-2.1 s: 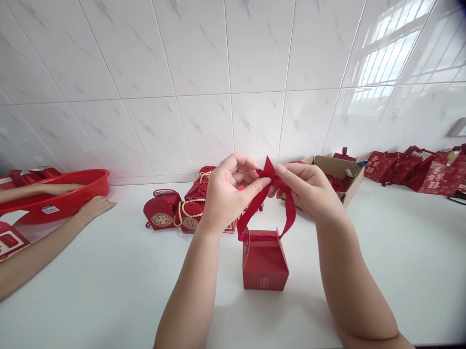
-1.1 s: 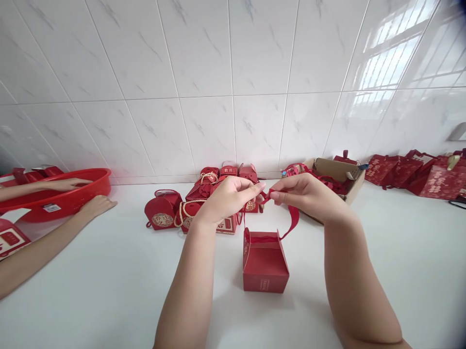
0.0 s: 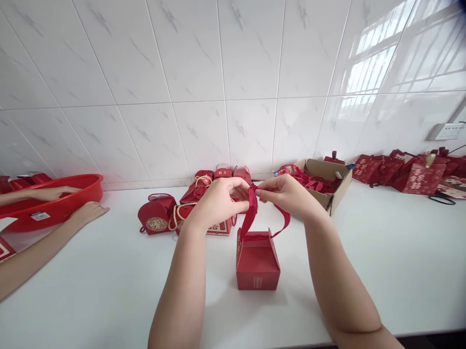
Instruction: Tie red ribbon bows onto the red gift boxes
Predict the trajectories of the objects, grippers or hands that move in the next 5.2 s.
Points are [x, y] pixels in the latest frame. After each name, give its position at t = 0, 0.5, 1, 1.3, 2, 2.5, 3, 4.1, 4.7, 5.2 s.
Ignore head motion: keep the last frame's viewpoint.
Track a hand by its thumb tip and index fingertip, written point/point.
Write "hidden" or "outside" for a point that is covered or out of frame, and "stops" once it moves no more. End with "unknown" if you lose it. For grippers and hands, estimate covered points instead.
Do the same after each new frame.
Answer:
red gift box with double-happiness print: [258, 264] [258, 264] [258, 264] [258, 264] [258, 264] [256, 261] [258, 265] [263, 272] [259, 272] [256, 273]
red satin ribbon: [254, 195] [257, 187] [252, 241] [251, 239] [253, 241] [259, 238] [260, 232] [252, 238] stops
left hand: [249, 203]/[254, 198] [244, 189]/[250, 191] [176, 249]/[173, 251] [180, 249]/[181, 241] [239, 230]/[226, 242] [246, 243]/[230, 252] [258, 224]/[257, 224] [244, 240]/[234, 255] [246, 223]/[248, 230] [252, 246]/[248, 243]
right hand: [257, 192]/[261, 205] [272, 185]/[263, 185] [332, 250]/[330, 256] [323, 234]/[321, 227] [264, 237]/[281, 252] [268, 239]/[264, 244] [263, 234]/[260, 235] [256, 234]/[255, 240] [253, 240]/[254, 251] [255, 241]/[256, 237]

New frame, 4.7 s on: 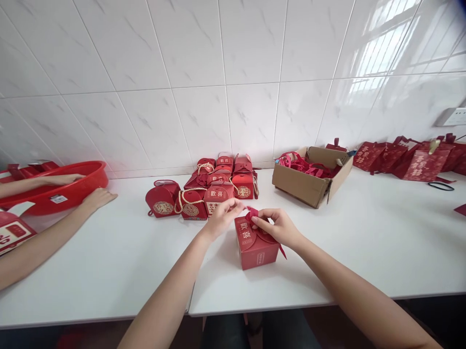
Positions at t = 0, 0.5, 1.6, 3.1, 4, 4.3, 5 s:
left hand: [246, 204]/[247, 211] [251, 223]/[248, 222] [251, 221]/[247, 222] [245, 218]/[247, 220] [244, 218]/[249, 219] [245, 218]/[248, 216] [244, 217]/[249, 215]
right hand: [252, 218]/[253, 229] [254, 219]/[255, 216] [253, 220]/[256, 237] [261, 227]/[259, 220] [250, 219]/[251, 219] [252, 219]/[256, 220] [255, 219]/[252, 220]

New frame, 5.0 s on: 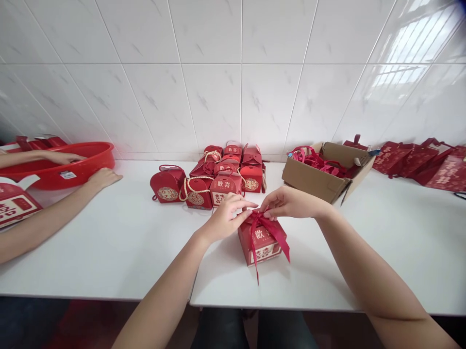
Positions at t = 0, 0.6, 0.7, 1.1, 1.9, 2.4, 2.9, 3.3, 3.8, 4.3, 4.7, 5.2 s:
left hand: [252, 212]/[258, 210] [257, 216]/[254, 216] [258, 217]/[255, 218] [257, 214]/[253, 221] [265, 224]/[246, 219] [263, 217]/[248, 219] [262, 214]/[248, 220] [263, 214]/[249, 220] [260, 208]/[263, 218] [264, 221]/[248, 222] [266, 227]/[246, 224] [260, 213]/[251, 224]
right hand: [265, 216]/[261, 216] [264, 215]/[269, 217] [265, 213]/[268, 216] [266, 213]/[268, 216] [267, 211]/[270, 217] [275, 203]/[273, 208] [274, 224]/[276, 215] [275, 224]/[279, 216] [271, 212]/[274, 220] [270, 219]/[275, 228] [263, 214]/[276, 222] [259, 220]/[281, 222]

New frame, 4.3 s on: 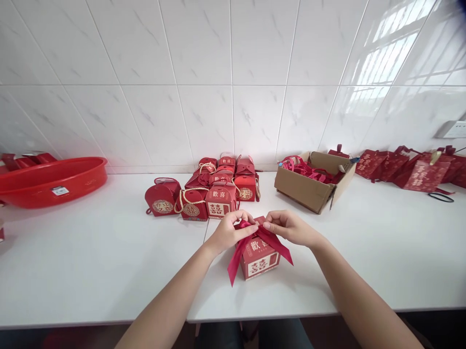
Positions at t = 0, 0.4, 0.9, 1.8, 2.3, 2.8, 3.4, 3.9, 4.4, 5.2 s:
red satin ribbon: [258, 229] [257, 230] [255, 230] [256, 236] [256, 236] [259, 235] [261, 243] [260, 238] stops
left hand: [259, 228]/[244, 230] [261, 234]/[242, 232] [254, 220]/[246, 232] [262, 234]/[241, 236] [255, 224]/[241, 233] [261, 232]/[250, 237] [266, 244]/[244, 241] [255, 223]/[244, 235] stops
right hand: [264, 226]/[270, 234] [257, 221]/[270, 228] [254, 227]/[275, 229] [258, 223]/[279, 229] [255, 228]/[281, 231] [259, 220]/[278, 233] [262, 217]/[283, 225] [266, 212]/[273, 222] [257, 241]/[260, 243] [260, 241]/[267, 243]

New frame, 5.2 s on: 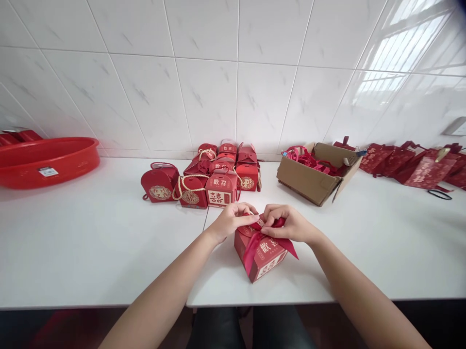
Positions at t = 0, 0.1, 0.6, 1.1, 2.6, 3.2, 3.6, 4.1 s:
red gift box with double-happiness print: [261, 250] [261, 250] [262, 249] [263, 250] [265, 259] [269, 261] stops
red satin ribbon: [260, 231] [262, 230] [264, 232] [265, 230] [271, 239] [274, 245] stops
left hand: [260, 216]/[245, 223] [255, 209]/[247, 221] [246, 198]/[243, 220] [252, 205]/[246, 223] [275, 245]/[255, 234] [273, 251]/[256, 240] [266, 215]/[259, 233] [256, 201]/[259, 223]
right hand: [263, 231]/[269, 233] [270, 224]/[267, 224] [286, 236]/[277, 224] [271, 217]/[269, 211] [281, 221]/[279, 218] [279, 219]/[281, 216] [285, 213]/[279, 215] [286, 218]/[277, 216]

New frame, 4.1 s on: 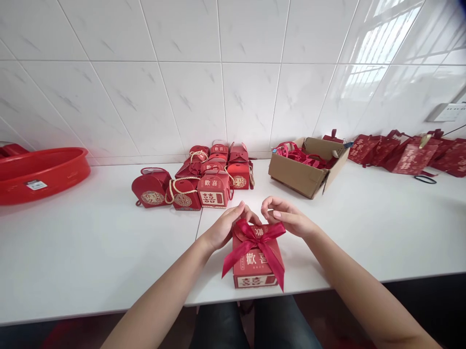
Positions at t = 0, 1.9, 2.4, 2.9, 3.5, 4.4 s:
red gift box with double-happiness print: [256, 258] [314, 176] [359, 192] [389, 187] [438, 178] [438, 178]
red satin ribbon: [257, 240] [332, 163] [365, 179] [369, 174] [373, 168] [373, 168]
rounded red gift box with red cord: [151, 188] [151, 188] [151, 188] [151, 188] [152, 190] [210, 201]
left hand: [243, 200]/[248, 221] [216, 195]/[219, 200] [225, 202]/[224, 203] [227, 203]/[223, 204] [152, 190]/[139, 183] [203, 218]/[171, 188]
right hand: [273, 214]/[265, 213] [298, 179]/[340, 165] [340, 187]/[391, 194] unknown

